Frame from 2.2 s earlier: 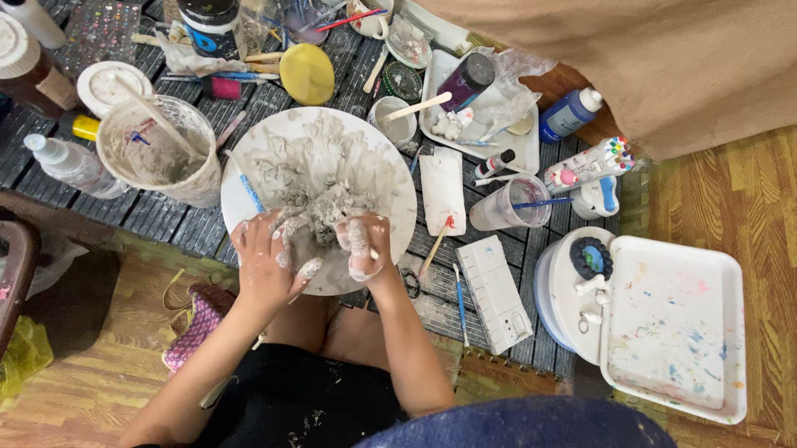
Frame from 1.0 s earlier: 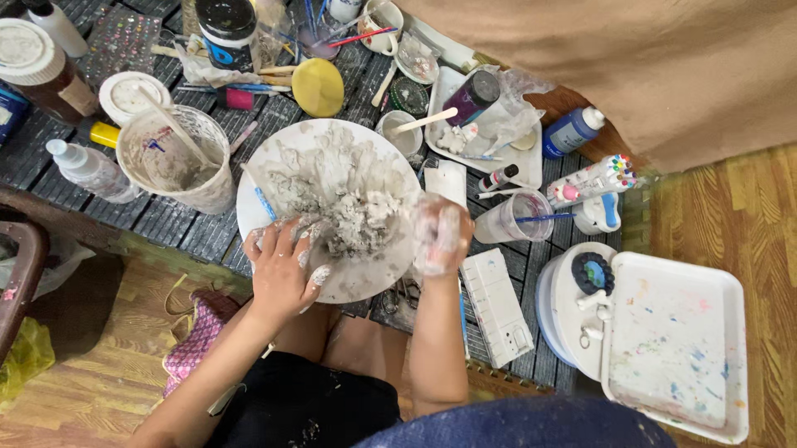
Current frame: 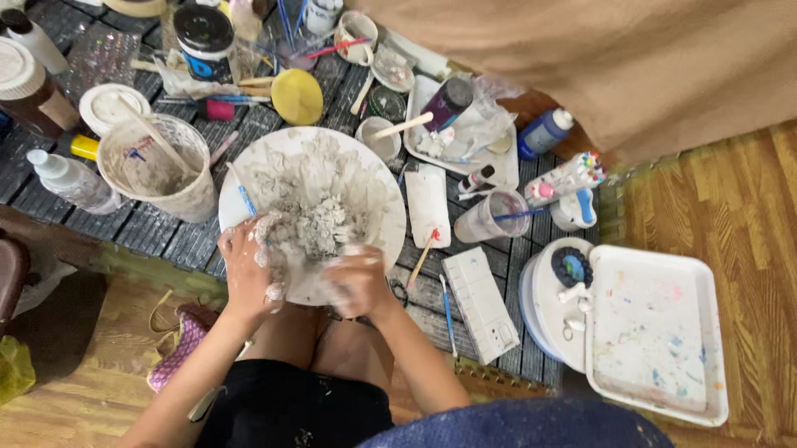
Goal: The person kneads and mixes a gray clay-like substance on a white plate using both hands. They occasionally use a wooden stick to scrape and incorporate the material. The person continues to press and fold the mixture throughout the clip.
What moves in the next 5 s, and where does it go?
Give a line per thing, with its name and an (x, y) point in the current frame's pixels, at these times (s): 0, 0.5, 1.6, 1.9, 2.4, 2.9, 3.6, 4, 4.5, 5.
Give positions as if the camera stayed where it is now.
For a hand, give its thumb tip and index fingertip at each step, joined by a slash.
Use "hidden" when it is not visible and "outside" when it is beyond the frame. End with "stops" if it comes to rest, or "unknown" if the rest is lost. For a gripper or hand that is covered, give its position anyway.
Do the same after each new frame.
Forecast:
clay-coated wooden stick: (376, 214) (371, 214) (386, 221) (353, 234) (411, 225) (388, 214) (387, 227) (387, 236) (366, 208) (341, 249)
left hand: (288, 270)/(274, 217) (290, 275)/(274, 219) (304, 281)/(273, 232) (299, 279)/(268, 241) (302, 278)/(271, 232) (308, 275)/(277, 230) (281, 277)/(259, 214) (279, 263)/(254, 214) (279, 262)/(254, 214) (271, 258)/(255, 217)
right hand: (341, 277)/(333, 268) (423, 188)/(410, 220) (438, 248)/(419, 263) (352, 268)/(347, 257) (468, 227)/(453, 249) (425, 182)/(419, 213) (304, 240)/(312, 260) (432, 229)/(414, 253) (415, 204)/(400, 228) (320, 282)/(319, 283)

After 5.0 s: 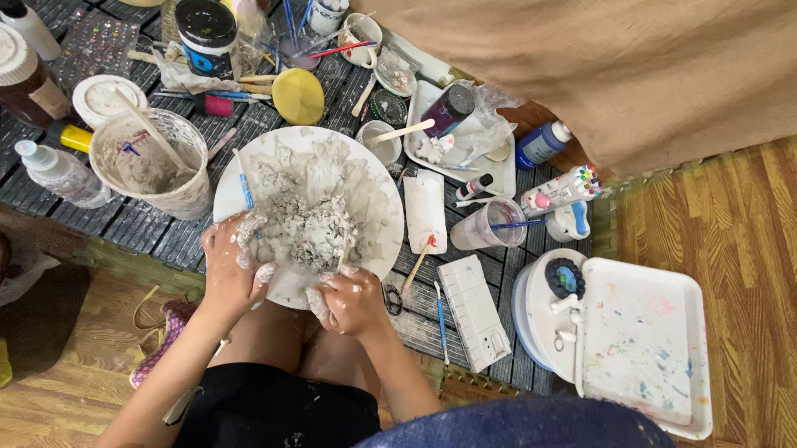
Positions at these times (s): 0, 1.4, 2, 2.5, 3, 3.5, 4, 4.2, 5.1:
gray clay mixture: (318, 230) (321, 234) (329, 234) (346, 240) (340, 235) stops
clay-coated wooden stick: (342, 256) (395, 227) (376, 218) (370, 226) (407, 195) (399, 205) (411, 211) (418, 215) (418, 215)
left hand: (273, 264)/(259, 223) (271, 266)/(259, 227) (290, 268)/(268, 232) (327, 263)/(328, 248) (279, 239)/(282, 234) (286, 230)/(284, 207) (322, 210)/(330, 197) (327, 206)/(330, 194) (338, 219)/(348, 191)
right hand: (321, 289)/(319, 291) (444, 241)/(423, 260) (420, 225)/(407, 226) (416, 239)/(399, 232) (425, 206)/(413, 198) (405, 222)/(404, 210) (377, 215)/(370, 221) (358, 200)/(356, 217) (360, 185)/(349, 152)

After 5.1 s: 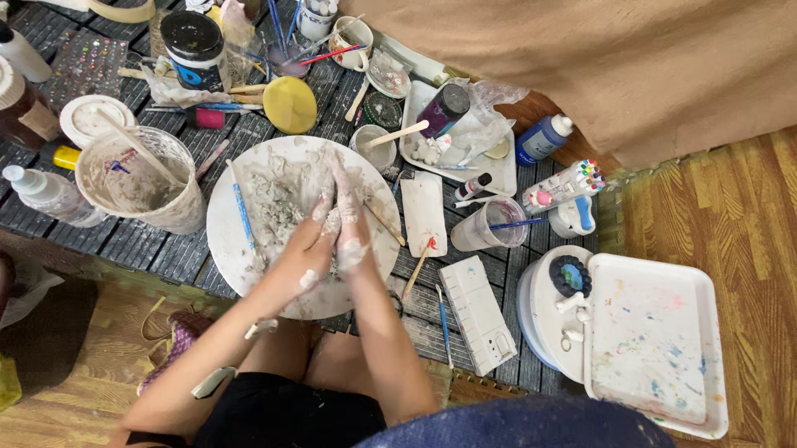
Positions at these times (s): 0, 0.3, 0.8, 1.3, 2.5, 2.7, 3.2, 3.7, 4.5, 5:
left hand: (328, 229)/(337, 199) (312, 193)/(317, 169) (311, 204)/(299, 196) (320, 212)/(313, 183) (312, 178)/(317, 159) (274, 148)/(335, 147) (241, 157)/(332, 140) (324, 255)/(340, 238) (306, 253)/(306, 240) (303, 243)/(288, 241)
right hand: (347, 194)/(335, 160) (324, 219)/(316, 183) (349, 216)/(350, 204) (371, 204)/(361, 171) (378, 218)/(363, 198) (346, 225)/(342, 203) (341, 251)/(350, 185) (374, 194)/(349, 176) (340, 223)/(344, 192) (340, 214)/(340, 190)

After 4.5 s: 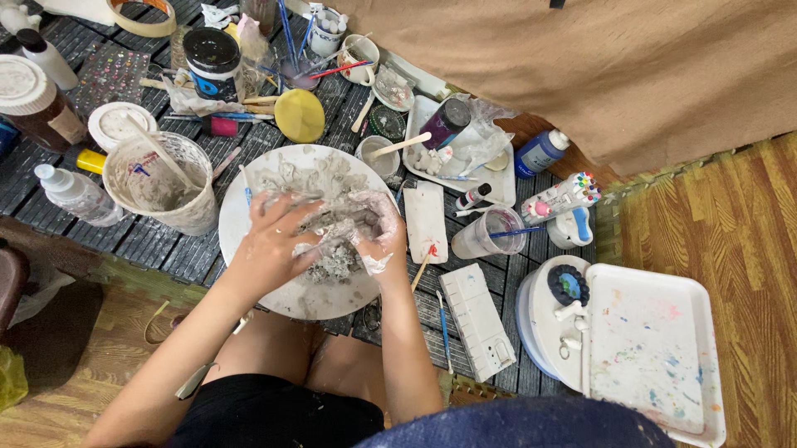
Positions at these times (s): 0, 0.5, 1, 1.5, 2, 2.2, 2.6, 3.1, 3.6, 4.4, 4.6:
left hand: (315, 256)/(315, 243) (312, 247)/(298, 244) (312, 242)/(307, 216) (322, 242)/(317, 213) (311, 235)/(312, 218) (313, 232)/(307, 214) (334, 236)/(326, 194) (325, 230)/(322, 195) (343, 243)/(334, 212) (326, 250)/(328, 235) (316, 242)/(313, 229)
right hand: (348, 228)/(353, 199) (349, 220)/(349, 197) (352, 220)/(352, 202) (356, 215)/(358, 199) (346, 223)/(353, 188) (353, 219)/(355, 186) (378, 210)/(356, 175) (385, 214)/(364, 176) (396, 222)/(361, 178) (419, 218)/(373, 179) (418, 218)/(375, 181)

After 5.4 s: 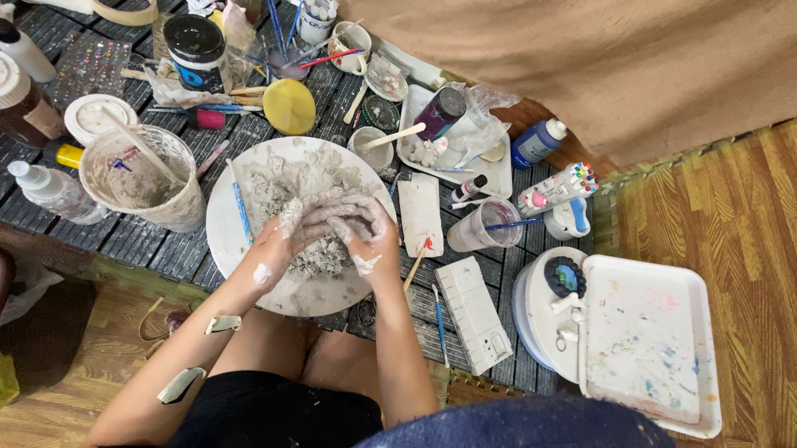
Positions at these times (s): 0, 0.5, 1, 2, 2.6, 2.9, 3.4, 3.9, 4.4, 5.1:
gray clay mixture: (320, 254) (320, 254) (320, 254) (320, 254) (320, 254) (320, 254) (320, 254) (301, 233) (272, 234) (279, 233)
clay-coated wooden stick: hidden hidden (390, 235) (390, 235) (390, 235) (390, 235) (380, 221) (384, 213) (356, 209) (350, 213)
left hand: (295, 201)/(335, 200) (307, 219)/(320, 210) (311, 233)/(299, 202) (277, 230)/(276, 207) (290, 236)/(293, 212) (298, 236)/(298, 228) (278, 265)/(269, 238) (260, 260)/(233, 223) (267, 271)/(229, 227) (271, 269)/(234, 231)
right hand: (336, 225)/(344, 203) (348, 215)/(344, 200) (326, 235)/(327, 222) (346, 226)/(344, 206) (338, 236)/(337, 227) (344, 232)/(340, 225) (392, 240)/(399, 224) (400, 219)/(402, 210) (347, 209)/(333, 224) (334, 213)/(325, 225)

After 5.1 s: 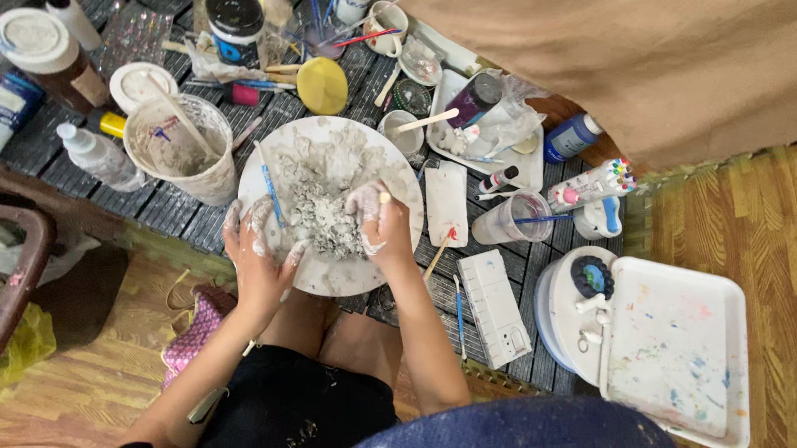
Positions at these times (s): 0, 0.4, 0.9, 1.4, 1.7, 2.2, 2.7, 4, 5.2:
gray clay mixture: (327, 221) (351, 224) (349, 224) (347, 221) (356, 219) (354, 222) (355, 218) (364, 219) (353, 228)
clay-coated wooden stick: (384, 198) (391, 215) (413, 218) (416, 236) (421, 236) (417, 214) (421, 154) hidden hidden
left hand: (300, 247)/(267, 206) (299, 254)/(271, 217) (310, 265)/(270, 225) (314, 272)/(273, 228) (319, 276)/(285, 235) (318, 282)/(288, 237) (317, 280)/(287, 239) (308, 269)/(291, 233) (305, 271)/(284, 237)
right hand: (366, 195)/(356, 207) (423, 213)/(405, 217) (403, 226)/(395, 237) (401, 236)/(398, 235) (408, 233)/(396, 234) (408, 225)/(397, 214) (406, 169)/(394, 165) (397, 164)/(379, 164) (393, 194)/(381, 213)

